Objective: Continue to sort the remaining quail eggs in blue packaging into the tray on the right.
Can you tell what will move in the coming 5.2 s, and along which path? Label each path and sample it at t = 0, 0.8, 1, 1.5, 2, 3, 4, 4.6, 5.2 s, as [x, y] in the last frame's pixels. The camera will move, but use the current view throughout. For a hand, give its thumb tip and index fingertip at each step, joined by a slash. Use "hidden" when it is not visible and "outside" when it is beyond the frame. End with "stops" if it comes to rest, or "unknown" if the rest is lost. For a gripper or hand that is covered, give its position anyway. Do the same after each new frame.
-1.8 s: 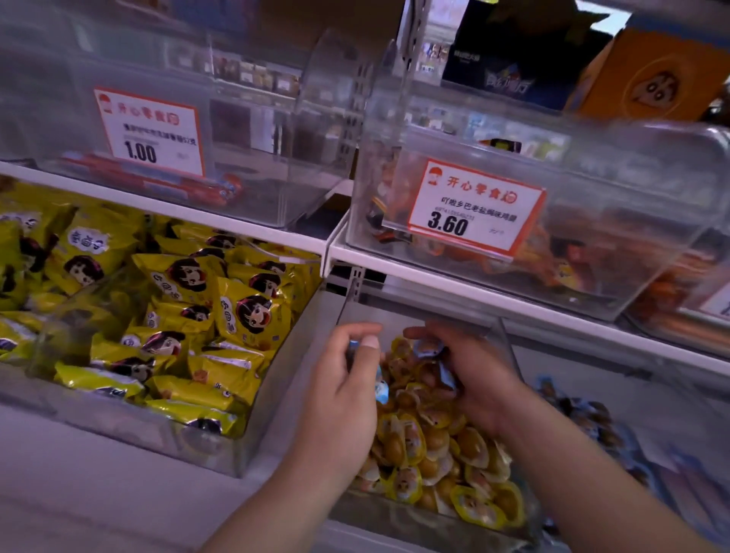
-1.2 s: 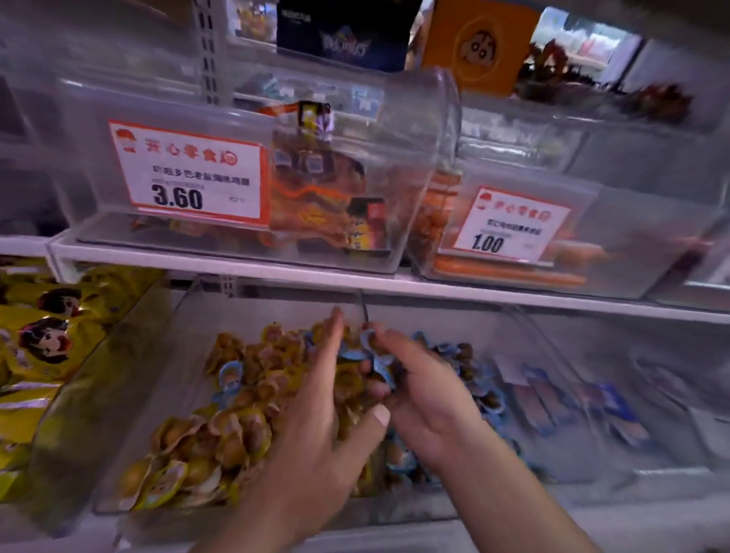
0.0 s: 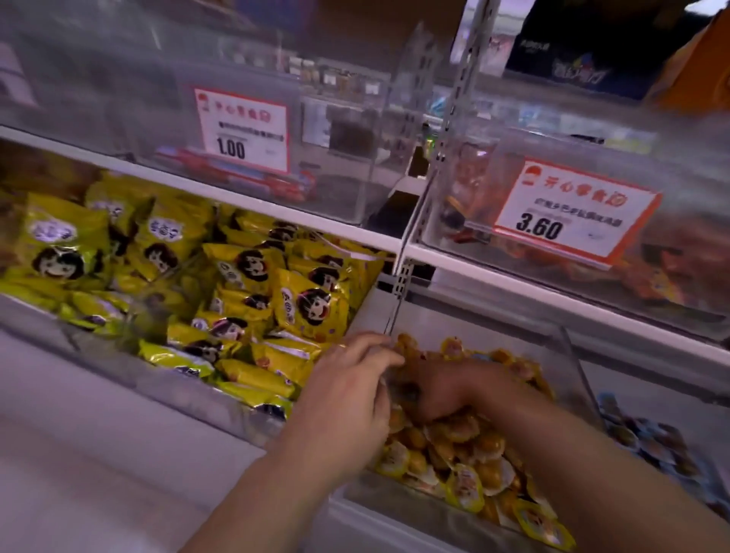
blue quail egg pack: hidden [433, 341] [467, 343] [526, 393] [523, 432] hidden hidden hidden hidden
blue quail egg pack: hidden [418, 386] [442, 401] [494, 434] [476, 387] hidden hidden hidden hidden
blue quail egg pack: hidden hidden hidden hidden hidden hidden hidden [459, 317] [428, 399]
left hand: [378, 386]/[401, 361] [386, 367]/[409, 353] [441, 377]/[461, 358] [498, 426]/[493, 420] [476, 368]/[473, 371] [516, 416]/[524, 399] [498, 392]/[488, 366] [484, 333]/[476, 338] [435, 375]/[423, 340]
right hand: [407, 415]/[386, 380] [425, 362]/[426, 357] [448, 362]/[447, 355] [528, 382]/[527, 371] [515, 402]/[505, 387] [659, 401]/[653, 385] [562, 421]/[557, 381] [558, 422]/[553, 389] [464, 449]/[445, 406]

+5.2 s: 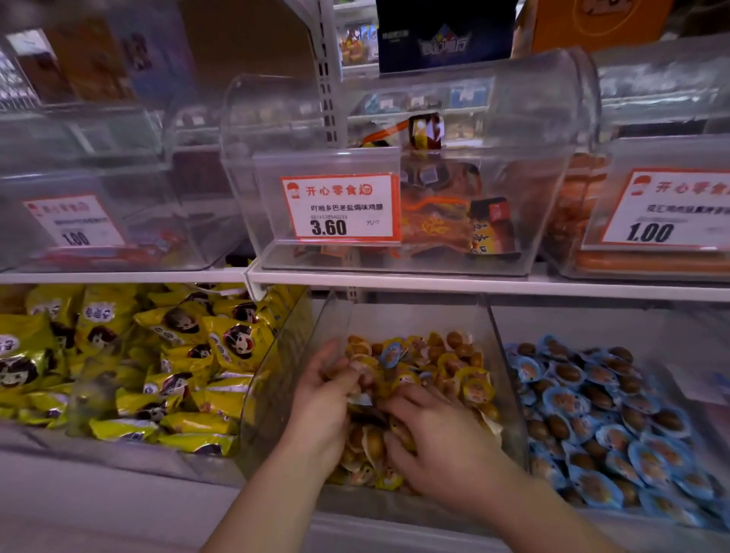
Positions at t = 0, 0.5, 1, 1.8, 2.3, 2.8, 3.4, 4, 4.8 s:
blue quail egg pack: [359, 397] [330, 404] [347, 373] [453, 367] hidden hidden hidden hidden hidden
blue quail egg pack: [392, 352] [392, 352] [399, 364] [473, 365] [533, 366] hidden hidden hidden hidden
left hand: [359, 372]/[345, 343] [336, 357]/[337, 329] [354, 374]/[365, 351] [462, 371]/[460, 356] [559, 424]/[533, 315] [429, 381]/[436, 367] [419, 398]/[404, 395] [423, 413]/[434, 377] [408, 331]/[403, 329]
right hand: [383, 435]/[369, 400] [371, 419]/[368, 395] [392, 356]/[391, 351] [456, 333]/[422, 337] [502, 363]/[484, 349] [533, 350]/[519, 339] [491, 382]/[467, 360] stops

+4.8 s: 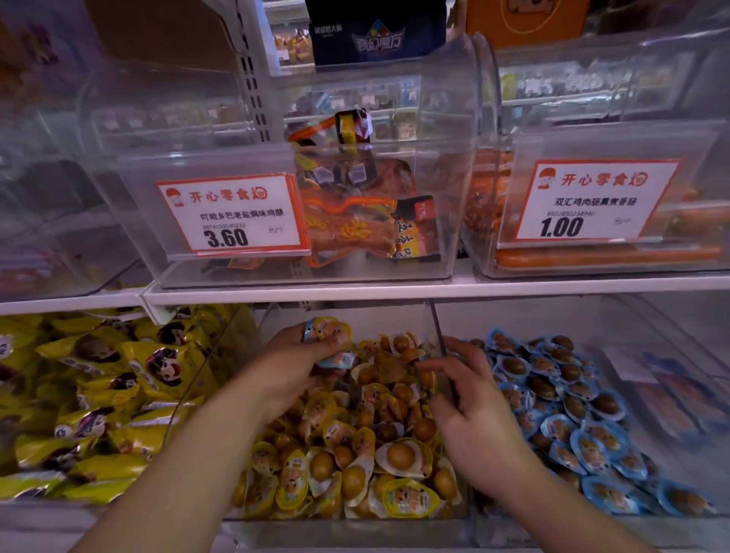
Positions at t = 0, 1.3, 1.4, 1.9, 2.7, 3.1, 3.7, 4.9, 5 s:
bunch of blue quail egg packs: [330, 344] [271, 402] [272, 399] [283, 382] hidden hidden hidden hidden hidden
left hand: [350, 340]/[346, 337] [269, 379]/[272, 373] [268, 377]/[272, 371] [278, 372]/[281, 352] [513, 433]/[491, 325] [442, 370]/[454, 340] [400, 417]/[388, 395] [352, 387]/[361, 359] [369, 406]/[370, 378]
right hand: [433, 389]/[412, 366] [351, 391]/[349, 363] [351, 388]/[351, 373] [344, 351]/[334, 334] [467, 345]/[447, 337] [583, 364]/[573, 351] [424, 394]/[411, 353] [438, 393]/[412, 372] [436, 393]/[411, 372]

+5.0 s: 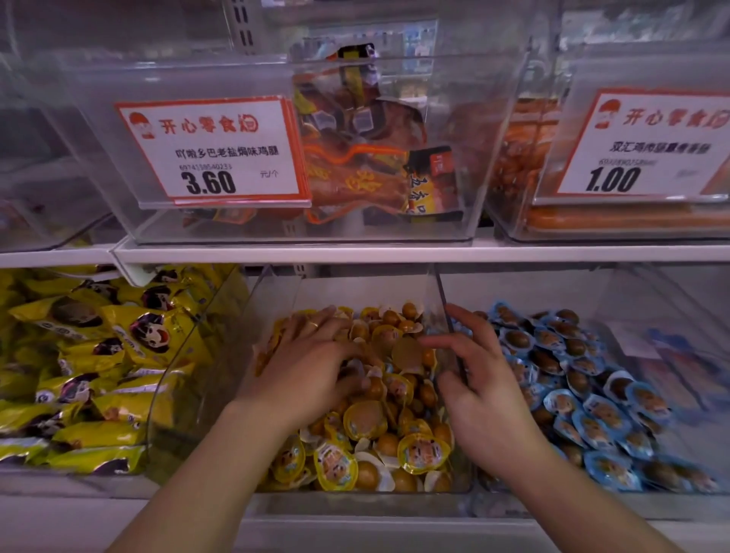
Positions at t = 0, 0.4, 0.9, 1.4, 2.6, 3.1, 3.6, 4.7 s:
blue quail egg pack: hidden [371, 327] [466, 335] [463, 339] [496, 347] [516, 358] [564, 362] hidden
blue quail egg pack: hidden hidden hidden hidden [433, 336] [398, 316] [458, 325] hidden
left hand: [368, 377]/[369, 348] [400, 336]/[371, 322] [393, 381]/[384, 380] [379, 382]/[388, 355] [440, 350]/[445, 321] [418, 325]/[410, 295] [456, 325]/[469, 302] [432, 381]/[433, 343]
right hand: [440, 365]/[415, 344] [411, 370]/[413, 313] [449, 341]/[440, 305] [446, 349]/[433, 310] [487, 338]/[476, 324] [505, 324]/[493, 312] [554, 317]/[533, 329] [465, 340]/[451, 326]

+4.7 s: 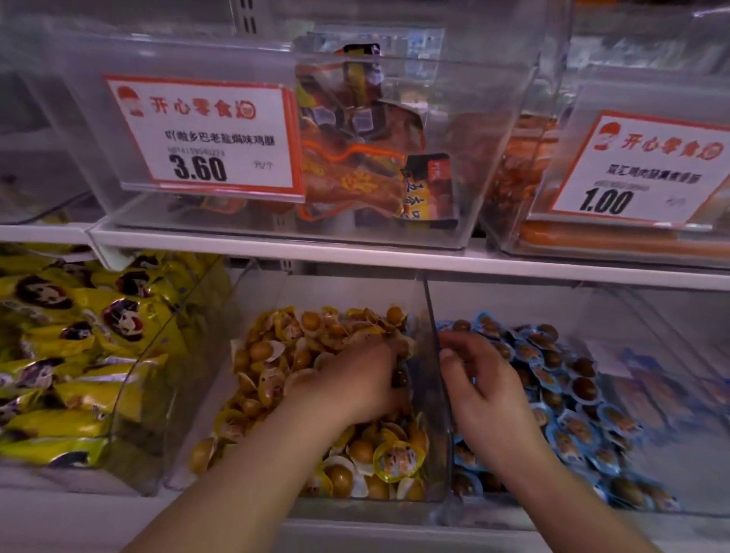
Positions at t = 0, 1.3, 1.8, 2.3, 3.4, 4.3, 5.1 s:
bunch of blue quail egg packs: hidden [316, 308] [259, 339] [273, 357] [244, 359] [267, 368] [428, 364]
left hand: [412, 387]/[416, 349] [324, 290]/[321, 316] [237, 314]/[263, 321] [266, 340]/[277, 341] [228, 318]/[246, 328] [270, 345]/[275, 345] [455, 408]/[435, 308]
right hand: [448, 348]/[435, 333] [401, 346]/[374, 337] [347, 403]/[367, 395] [338, 404]/[353, 394] [340, 361]/[349, 320] [342, 387]/[340, 389] [423, 315]/[402, 316]

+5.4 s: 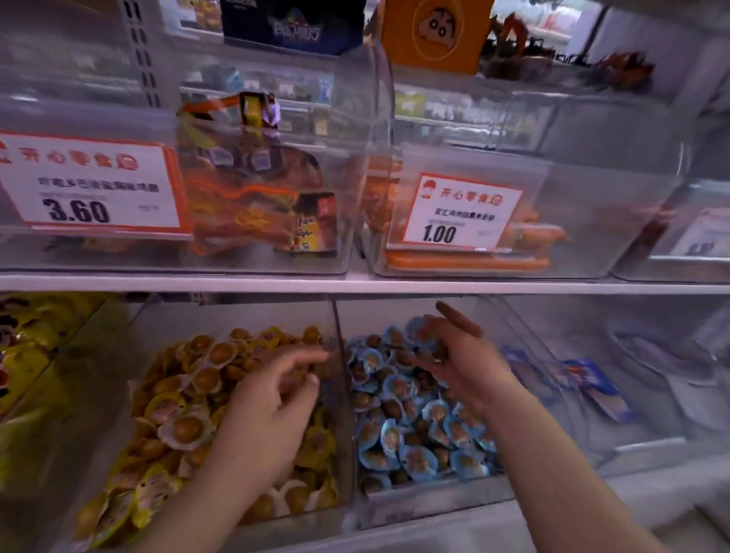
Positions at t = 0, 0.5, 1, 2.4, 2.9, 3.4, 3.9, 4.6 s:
bunch of blue quail egg packs: hidden hidden [290, 386] [307, 357] [185, 403] [206, 403] [194, 411] [223, 398]
blue quail egg pack: hidden hidden hidden hidden hidden [206, 466] [237, 499] [281, 399]
left hand: [316, 372]/[334, 356] [333, 413]/[336, 361] [268, 387]/[259, 382] [312, 380]/[309, 376] [205, 377]/[223, 355] [202, 397]/[213, 355] [196, 391]/[209, 356] [208, 358]/[221, 347]
right hand: [421, 325]/[427, 307] [347, 360]/[348, 332] [337, 361]/[336, 338] [335, 362]/[328, 341] [306, 357]/[303, 321] [212, 387]/[184, 391] [230, 388]/[204, 401] [280, 391]/[268, 396]

